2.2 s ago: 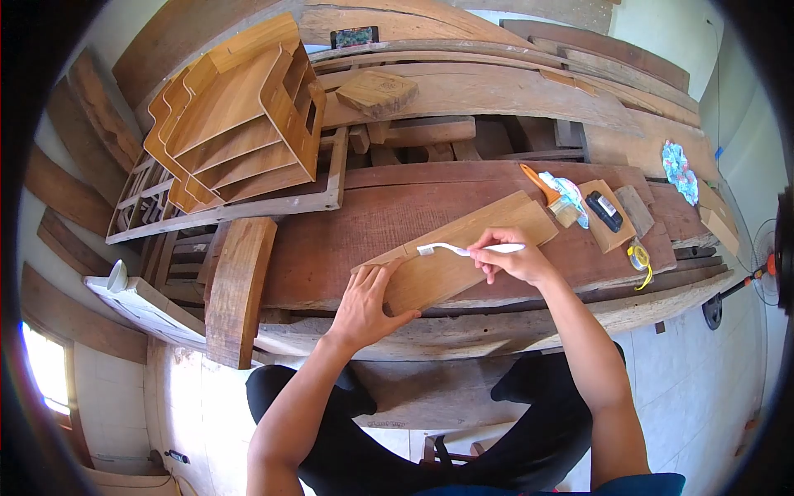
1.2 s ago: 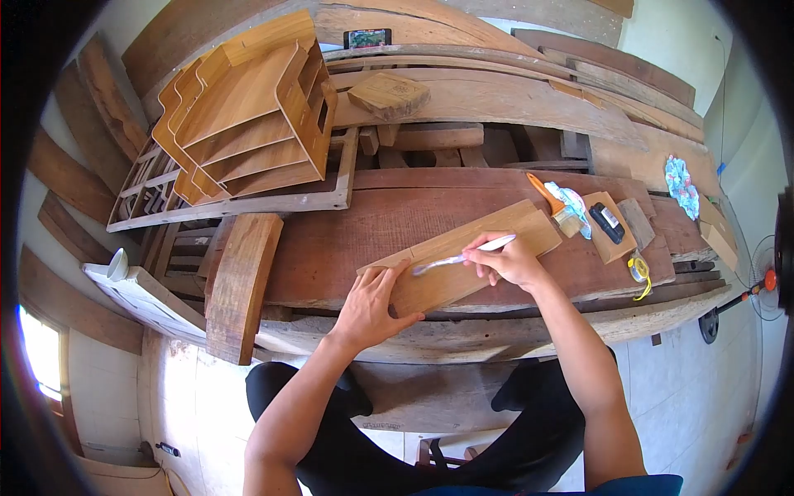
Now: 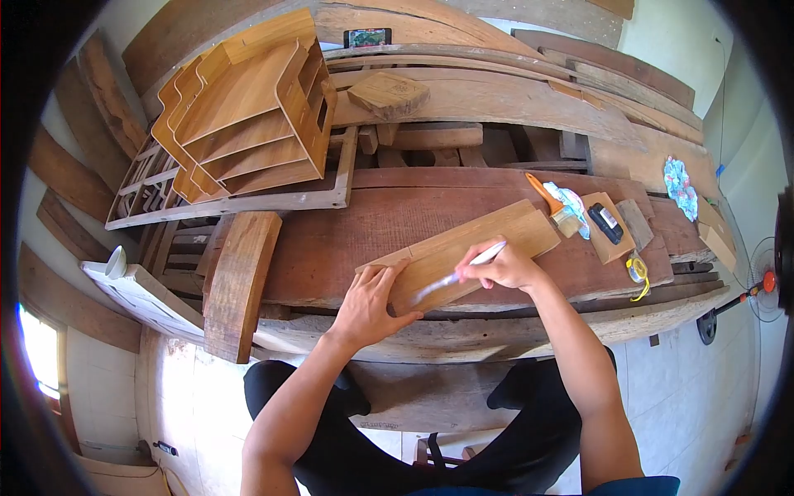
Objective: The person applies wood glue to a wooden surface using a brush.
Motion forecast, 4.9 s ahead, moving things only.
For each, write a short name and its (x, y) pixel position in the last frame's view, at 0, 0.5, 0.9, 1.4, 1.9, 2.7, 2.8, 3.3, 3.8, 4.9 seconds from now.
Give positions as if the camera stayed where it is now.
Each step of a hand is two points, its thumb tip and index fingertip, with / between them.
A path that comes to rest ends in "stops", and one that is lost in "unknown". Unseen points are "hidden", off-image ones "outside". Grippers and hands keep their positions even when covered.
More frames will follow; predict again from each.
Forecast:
white and purple toothbrush: (459, 273) (456, 263) (458, 262) (461, 271) (464, 260) (464, 251) (467, 269) (468, 270) (469, 265) (467, 261)
right hand: (462, 273)/(458, 273) (458, 269)/(455, 270) (460, 262)/(457, 261) (465, 269)/(462, 270) (467, 258)/(466, 259) (467, 253)/(468, 255) (469, 262)/(472, 264) (471, 262)/(472, 263) (472, 267)/(473, 266) (470, 268)/(471, 269)

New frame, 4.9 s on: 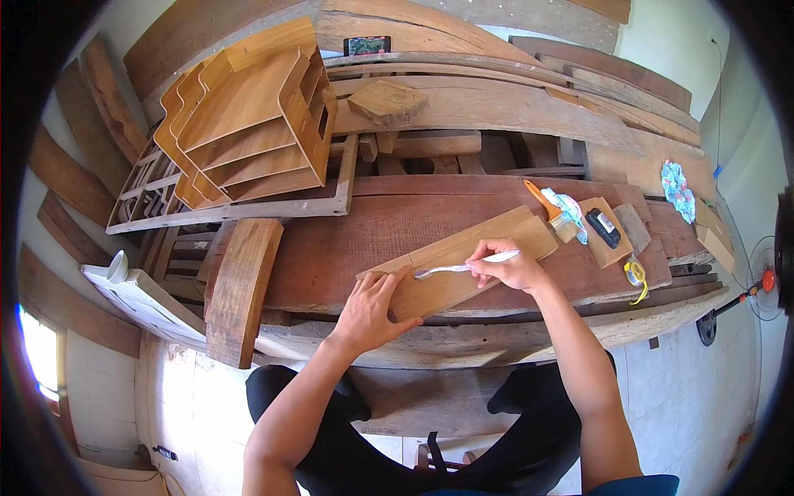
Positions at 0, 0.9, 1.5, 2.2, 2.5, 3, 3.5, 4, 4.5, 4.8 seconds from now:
white and purple toothbrush: (466, 267) (464, 282) (464, 279) (466, 265) (466, 279) (465, 266) (460, 284) (456, 274) (454, 280) (454, 285)
right hand: (469, 274)/(470, 274) (469, 275)/(467, 275) (467, 278)/(466, 278) (470, 275)/(470, 275) (469, 276)/(469, 277) (467, 272)/(467, 271) (463, 278)/(461, 277) (459, 280)/(456, 280) stops

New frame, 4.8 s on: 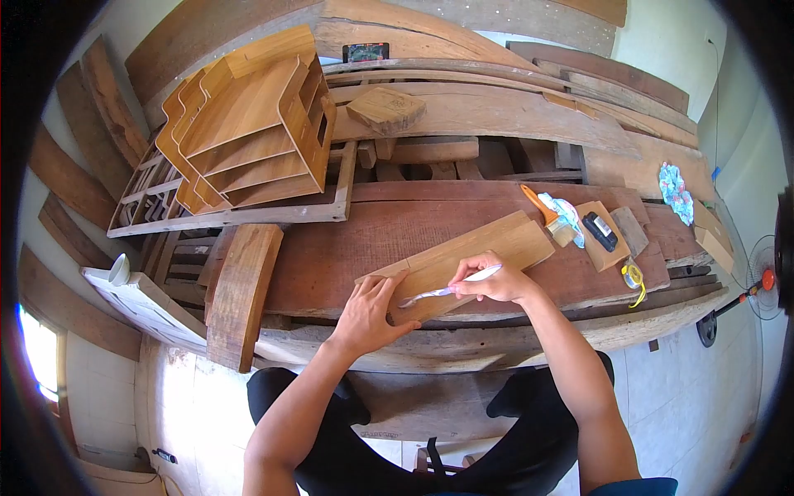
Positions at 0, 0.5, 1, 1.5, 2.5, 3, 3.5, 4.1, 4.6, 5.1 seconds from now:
white and purple toothbrush: (450, 289) (450, 280) (449, 291) (451, 296) (452, 294) (452, 292) (457, 281) (458, 296) (456, 302) (446, 312)
right hand: (452, 289)/(453, 289) (454, 280)/(452, 281) (454, 288)/(453, 289) (455, 296)/(454, 295) (454, 287)/(454, 289) (455, 292)/(454, 292) (460, 291)/(459, 290) (463, 301)/(461, 299) (460, 305)/(458, 303) (447, 318)/(446, 313)

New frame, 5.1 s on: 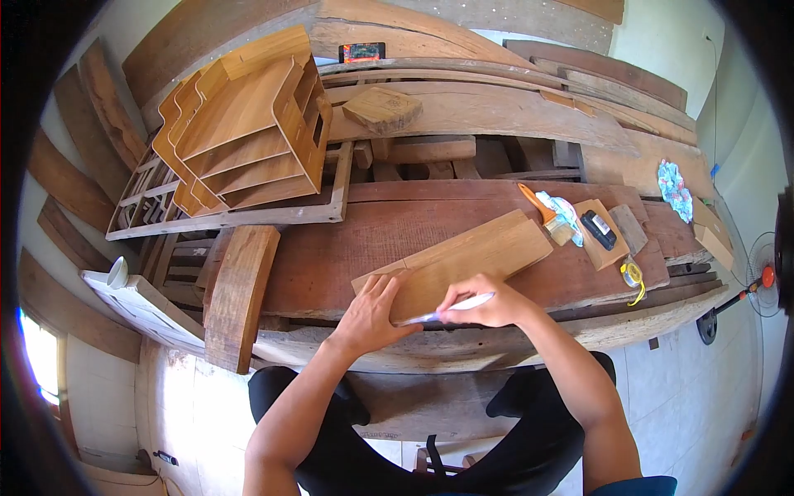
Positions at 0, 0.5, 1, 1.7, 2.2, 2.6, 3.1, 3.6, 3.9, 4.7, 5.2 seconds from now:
white and purple toothbrush: (443, 312) (438, 301) (427, 291) (418, 296) (413, 294) (413, 294) (407, 308) (408, 306) (414, 294) (421, 306) (424, 295)
left hand: (422, 327)/(409, 269) (365, 304)/(366, 287) (354, 296)/(360, 291) (350, 294)/(360, 292) (350, 286)/(360, 281) (348, 287)/(358, 283) (347, 285)/(357, 280) (348, 287)/(356, 282) (348, 287)/(354, 281) (356, 297)/(363, 292) (354, 297)/(360, 291)
right hand: (444, 319)/(443, 314) (444, 297)/(440, 293) (428, 297)/(426, 294) (421, 299)/(419, 296) (416, 300)/(413, 295) (417, 303)/(414, 297) (410, 315)/(408, 307) (412, 311)/(409, 306) (416, 300)/(415, 297) (423, 312)/(422, 307) (426, 304)/(427, 297)

